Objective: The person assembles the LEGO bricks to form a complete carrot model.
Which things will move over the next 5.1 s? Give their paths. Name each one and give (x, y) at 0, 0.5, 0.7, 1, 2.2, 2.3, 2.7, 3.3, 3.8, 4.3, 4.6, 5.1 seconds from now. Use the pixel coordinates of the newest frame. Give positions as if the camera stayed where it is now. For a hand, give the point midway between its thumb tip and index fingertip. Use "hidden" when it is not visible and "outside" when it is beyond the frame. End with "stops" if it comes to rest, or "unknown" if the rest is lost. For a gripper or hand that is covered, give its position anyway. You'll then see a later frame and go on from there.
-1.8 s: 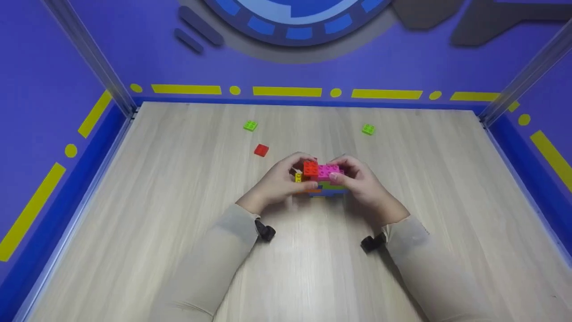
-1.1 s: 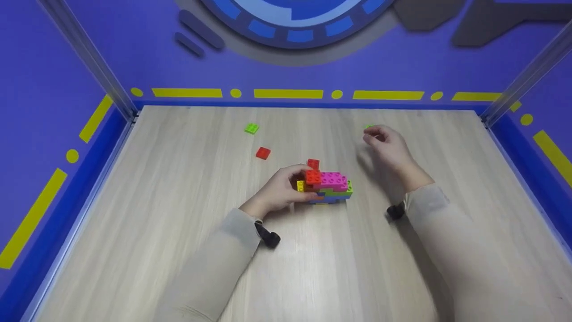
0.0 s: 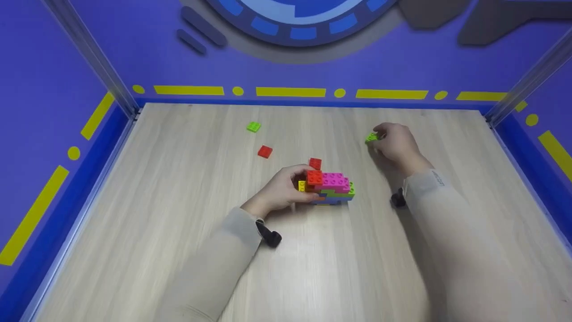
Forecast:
lime green square LEGO plate: (372, 138) (364, 147) (362, 153) (357, 162) (346, 178) stops
left hand: (323, 190) (323, 190) (323, 189) (324, 189) (324, 189) (324, 189) (324, 189) (306, 154) (317, 158) (319, 164) stops
right hand: (375, 142) (365, 152) (362, 157) (357, 167) (344, 185) (343, 184) (339, 189) stops

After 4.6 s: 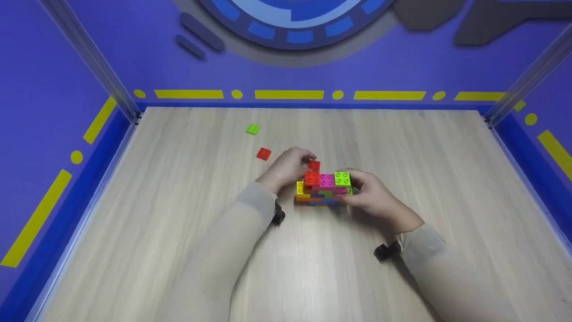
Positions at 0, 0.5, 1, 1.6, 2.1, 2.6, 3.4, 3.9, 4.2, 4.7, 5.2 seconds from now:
red square LEGO plate: (314, 166) (314, 166) (315, 145) (325, 158) (327, 175) stops
left hand: (315, 168) (315, 167) (317, 150) (328, 163) (330, 181) (333, 184) (331, 185) (328, 178) (294, 150) (265, 153) (269, 163)

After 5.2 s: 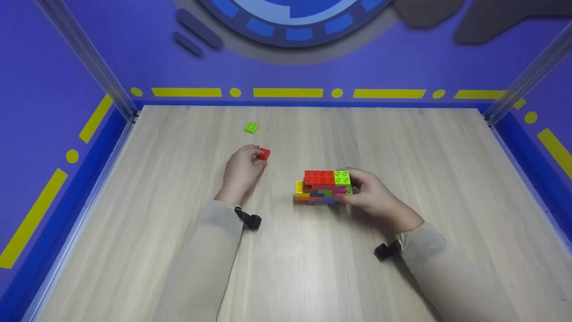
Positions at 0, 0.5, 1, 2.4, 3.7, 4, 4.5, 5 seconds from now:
red square LEGO plate: (264, 154) (266, 159) (266, 161) (301, 175) stops
left hand: (268, 162) (270, 162) (273, 165) (310, 179) (315, 180) (319, 188) stops

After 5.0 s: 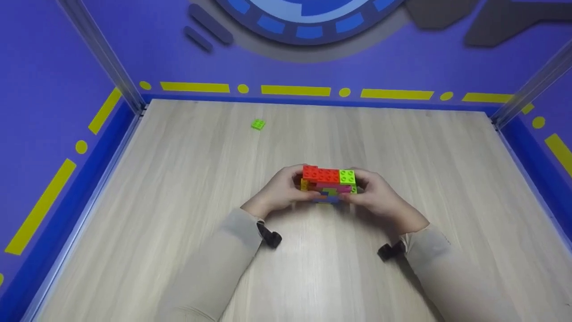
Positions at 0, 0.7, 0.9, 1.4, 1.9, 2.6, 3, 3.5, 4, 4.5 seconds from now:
lime green square LEGO plate: (258, 124) (258, 124) (258, 124) (258, 124) (258, 124) (276, 133) (287, 133) (322, 134) (358, 160) (361, 178)
left hand: (325, 188) (322, 193) (323, 196) stops
right hand: (340, 190) (348, 152) (333, 129) (292, 125) (258, 132) (279, 135) (289, 136) (322, 139) (358, 165) (361, 182)

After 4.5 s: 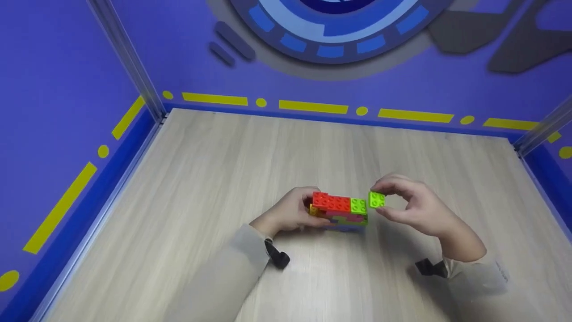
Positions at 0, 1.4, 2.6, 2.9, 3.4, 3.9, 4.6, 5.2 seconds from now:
multicolored LEGO carrot model: (340, 212) (339, 213) (340, 214) (340, 212) (338, 196) (342, 185) (338, 180) (337, 180)
lime green square LEGO plate: (358, 206) (355, 205) (355, 205) (355, 203) (355, 180) (357, 165) (353, 162) (350, 165)
red square LEGO plate: (343, 204) (343, 203) (342, 204) (342, 201) (342, 177) (344, 164) (340, 161) (338, 163)
red square LEGO plate: (320, 199) (319, 198) (319, 197) (319, 196) (321, 170) (324, 158) (321, 156) (319, 160)
lime green square LEGO plate: (377, 199) (368, 205) (367, 205) (368, 202) (365, 177) (364, 161) (358, 159) (355, 163)
left hand: (334, 218) (334, 219) (328, 217) (317, 216) (317, 198) (321, 187) stops
right hand: (377, 204) (368, 210) (363, 222) (363, 220) (365, 206) (367, 193) (365, 187) (364, 189)

